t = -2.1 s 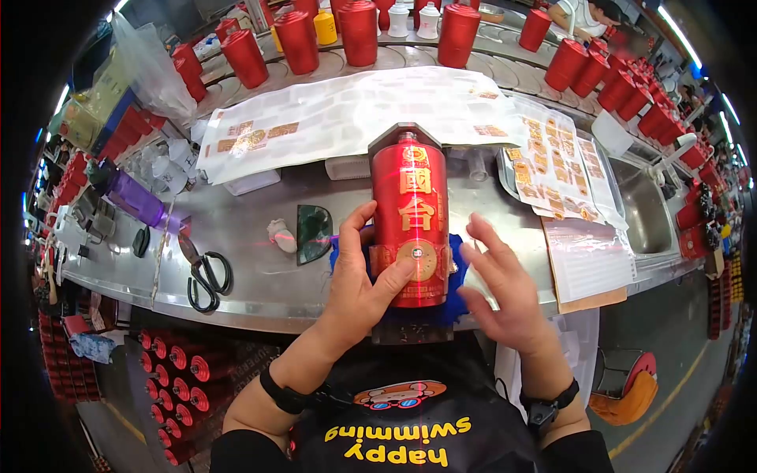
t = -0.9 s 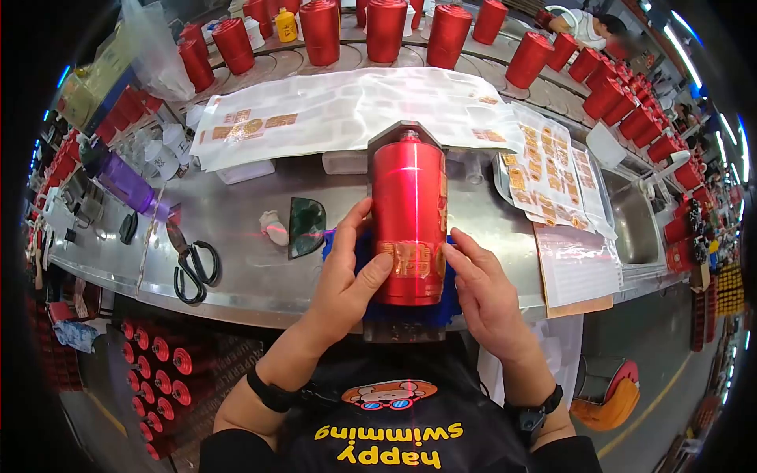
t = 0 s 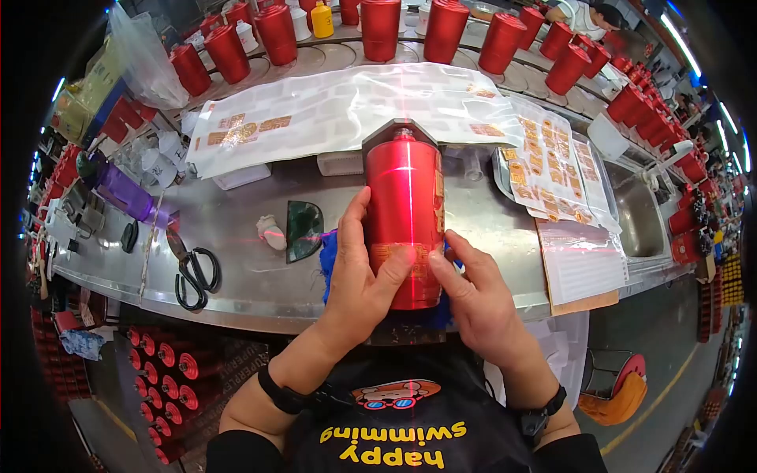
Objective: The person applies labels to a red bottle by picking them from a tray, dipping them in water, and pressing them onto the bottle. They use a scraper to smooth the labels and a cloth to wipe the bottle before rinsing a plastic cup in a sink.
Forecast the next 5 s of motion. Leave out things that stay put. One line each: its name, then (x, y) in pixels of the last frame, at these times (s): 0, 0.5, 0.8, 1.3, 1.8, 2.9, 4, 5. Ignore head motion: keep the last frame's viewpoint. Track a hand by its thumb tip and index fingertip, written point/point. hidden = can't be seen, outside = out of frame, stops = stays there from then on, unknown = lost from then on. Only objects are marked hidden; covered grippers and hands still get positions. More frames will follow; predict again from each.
whitish cloth finger wipe: (272, 233) (272, 233) (272, 233) (272, 233) (272, 233) (272, 233) (373, 345) (388, 222)
left hand: (401, 247)/(369, 195) (375, 253)/(362, 208) (378, 249)/(364, 205) (370, 248)/(362, 208) (411, 315)/(401, 262) (260, 236)/(247, 215) (350, 363)/(340, 354) (374, 396)/(368, 235)
right hand: (456, 290)/(431, 255) (449, 287)/(419, 259) (451, 289)/(419, 260) (452, 289)/(420, 260) (453, 289)/(420, 260) (481, 276)/(459, 256) (379, 332)/(374, 328) (401, 286)/(418, 274)

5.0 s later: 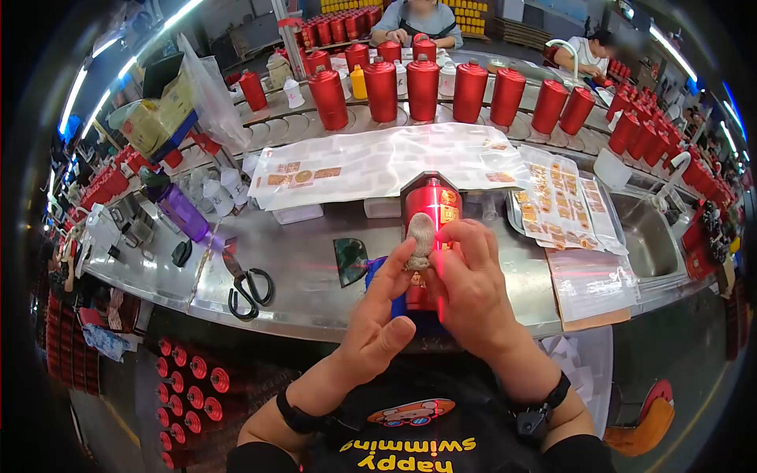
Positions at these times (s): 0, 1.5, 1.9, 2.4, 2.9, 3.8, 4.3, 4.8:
whitish cloth finger wipe: (420, 240) (401, 255) (384, 265) (385, 271) (382, 270) (382, 240) (395, 225) (396, 218)
yellow plastic scraper: hidden hidden hidden (488, 270) (482, 247) (481, 245) (481, 246) (488, 259)
left hand: (409, 323)/(407, 239) (440, 313)/(421, 248) (437, 313)/(406, 248) (432, 310)/(401, 250) (432, 311)/(402, 251) (420, 283)/(398, 240) (430, 270)/(420, 225) (432, 262)/(425, 216)
right hand: (428, 277)/(439, 266) (465, 295)/(468, 259) (487, 279)/(485, 247) (485, 253)/(489, 245) (464, 238)/(464, 228) (465, 243)/(459, 233) (466, 243)/(461, 232) (479, 231)/(475, 232)

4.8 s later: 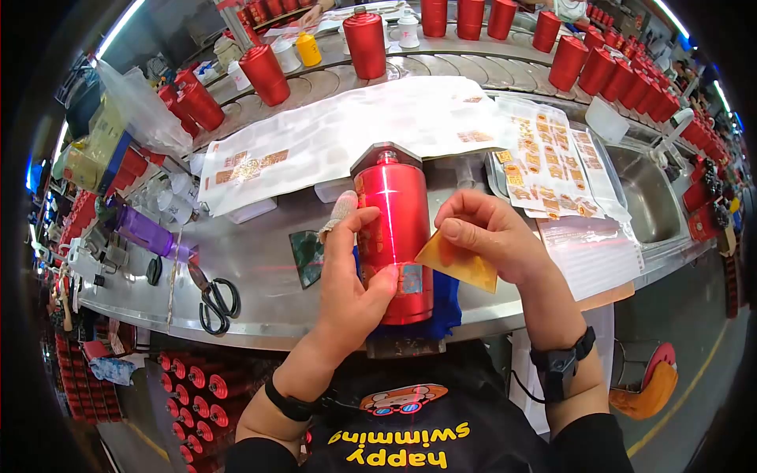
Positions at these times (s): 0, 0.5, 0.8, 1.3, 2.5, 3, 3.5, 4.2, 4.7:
whitish cloth finger wipe: (339, 214) (342, 211) (343, 211) (338, 218) (335, 229) hidden hidden (338, 277) (344, 273)
left hand: (388, 268)/(371, 211) (387, 271)/(372, 205) (389, 274)/(374, 205) (389, 273)/(368, 209) (384, 275)/(356, 221) (386, 267)/(355, 217) (391, 264)/(356, 215) (411, 332)/(355, 249) (384, 294)/(354, 233)
right hand: (444, 226)/(440, 223) (459, 273)/(449, 254) (459, 278)/(452, 259) (460, 256)/(439, 240) (414, 273)/(429, 272) (439, 272)/(448, 276) (438, 269)/(444, 271) (427, 272)/(433, 271) (425, 270)/(434, 273)

